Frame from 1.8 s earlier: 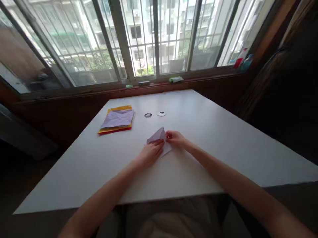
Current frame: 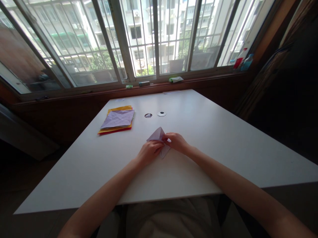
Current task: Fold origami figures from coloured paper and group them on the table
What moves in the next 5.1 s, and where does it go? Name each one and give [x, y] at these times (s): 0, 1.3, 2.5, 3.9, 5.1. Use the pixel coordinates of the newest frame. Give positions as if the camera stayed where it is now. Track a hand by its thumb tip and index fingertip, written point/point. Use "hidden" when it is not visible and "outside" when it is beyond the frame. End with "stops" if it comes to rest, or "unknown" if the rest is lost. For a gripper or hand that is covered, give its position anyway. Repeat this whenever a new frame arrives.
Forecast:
left hand: [161, 148]/[166, 147] [158, 142]/[156, 133] [159, 147]/[160, 146] [158, 147]/[161, 148] [158, 147]/[163, 146]

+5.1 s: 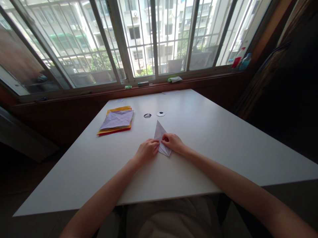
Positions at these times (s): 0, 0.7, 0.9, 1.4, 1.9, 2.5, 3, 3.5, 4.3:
folded lilac origami paper: [160, 139] [161, 139] [161, 140] [162, 143] [162, 147] [163, 153] [163, 153] [163, 152] [163, 156]
left hand: [158, 147]/[162, 146] [159, 147]/[161, 145] [159, 147]/[162, 145] [159, 146]/[162, 145] [154, 144]/[155, 141] [157, 146]/[156, 148] [159, 146]/[157, 148] [158, 144]/[156, 149] [158, 143]/[158, 145]
right hand: [163, 141]/[163, 141] [163, 141]/[163, 142] [163, 141]/[164, 142] [163, 140]/[165, 128] [162, 143]/[160, 131] [159, 146]/[160, 144] [160, 144]/[161, 145] stops

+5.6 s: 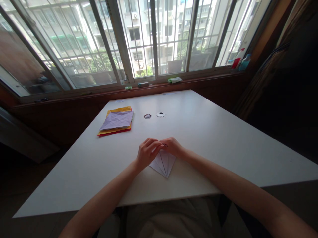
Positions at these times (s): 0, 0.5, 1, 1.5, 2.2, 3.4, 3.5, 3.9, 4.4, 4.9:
left hand: [161, 148]/[162, 146] [158, 140]/[160, 139] [158, 140]/[161, 139] [158, 140]/[161, 139] [157, 140]/[160, 139] [158, 141]/[160, 140] [158, 141]/[160, 141] [158, 140]/[159, 141] stops

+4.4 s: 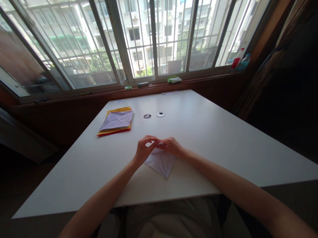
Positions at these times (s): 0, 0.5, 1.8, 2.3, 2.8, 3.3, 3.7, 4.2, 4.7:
folded lilac origami paper: [161, 159] [161, 159] [162, 158] [161, 153] [165, 147] [161, 145] [156, 141] [157, 140] [158, 136]
left hand: [159, 142]/[160, 141] [159, 142]/[160, 144] [158, 141]/[159, 140] [156, 142]/[157, 137] [165, 154]/[166, 145] [158, 151]/[163, 145] [159, 149]/[158, 145] [151, 147]/[156, 144] [153, 140]/[156, 139]
right hand: [158, 146]/[160, 149] [157, 146]/[159, 149] [158, 146]/[162, 150] [161, 141]/[163, 143] [167, 139]/[167, 125] [164, 139]/[162, 139] [163, 141]/[163, 141] [166, 134]/[162, 137] [168, 128]/[163, 131]

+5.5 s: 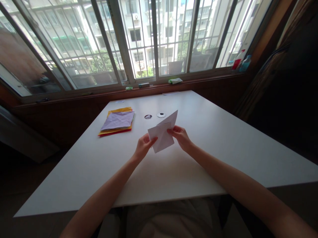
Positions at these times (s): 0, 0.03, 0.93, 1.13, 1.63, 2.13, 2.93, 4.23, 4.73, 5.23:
folded lilac origami paper: [162, 134] [162, 134] [164, 134] [164, 134] [167, 132] [168, 132] [163, 149] [164, 151] stops
left hand: [157, 138]/[157, 136] [158, 139]/[158, 138] [159, 142]/[158, 144] [158, 142]/[157, 145] [158, 141]/[156, 145] [158, 142]/[156, 147] [157, 144]/[154, 137] [159, 148]/[163, 143] [159, 149]/[164, 144] [159, 151]/[165, 146]
right hand: [168, 131]/[166, 128] [169, 130]/[166, 127] [169, 130]/[167, 126] [169, 130]/[170, 125] [172, 128]/[176, 122] [172, 128]/[175, 124] [163, 144]/[161, 136] [162, 142]/[158, 139] [163, 140]/[161, 134] [165, 137]/[165, 127]

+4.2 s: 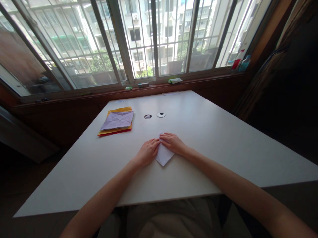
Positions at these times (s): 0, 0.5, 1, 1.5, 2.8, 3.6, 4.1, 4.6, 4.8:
folded lilac origami paper: [163, 151] [164, 151] [165, 152] [166, 152] [166, 155] [167, 153] [167, 152] [161, 144] [161, 145]
left hand: [159, 148]/[163, 143] [158, 149]/[163, 144] [158, 151]/[164, 146] [158, 152]/[163, 146] [158, 153]/[165, 149] [159, 153]/[165, 148] [159, 153]/[165, 149] [158, 148]/[159, 140] [163, 158]/[162, 140]
right hand: [162, 142]/[158, 139] [162, 140]/[161, 134] [165, 137]/[165, 127] [165, 135]/[167, 124] [165, 138]/[164, 139] [168, 134]/[166, 135] [170, 131]/[168, 135] [165, 139]/[160, 138] [165, 140]/[160, 139]

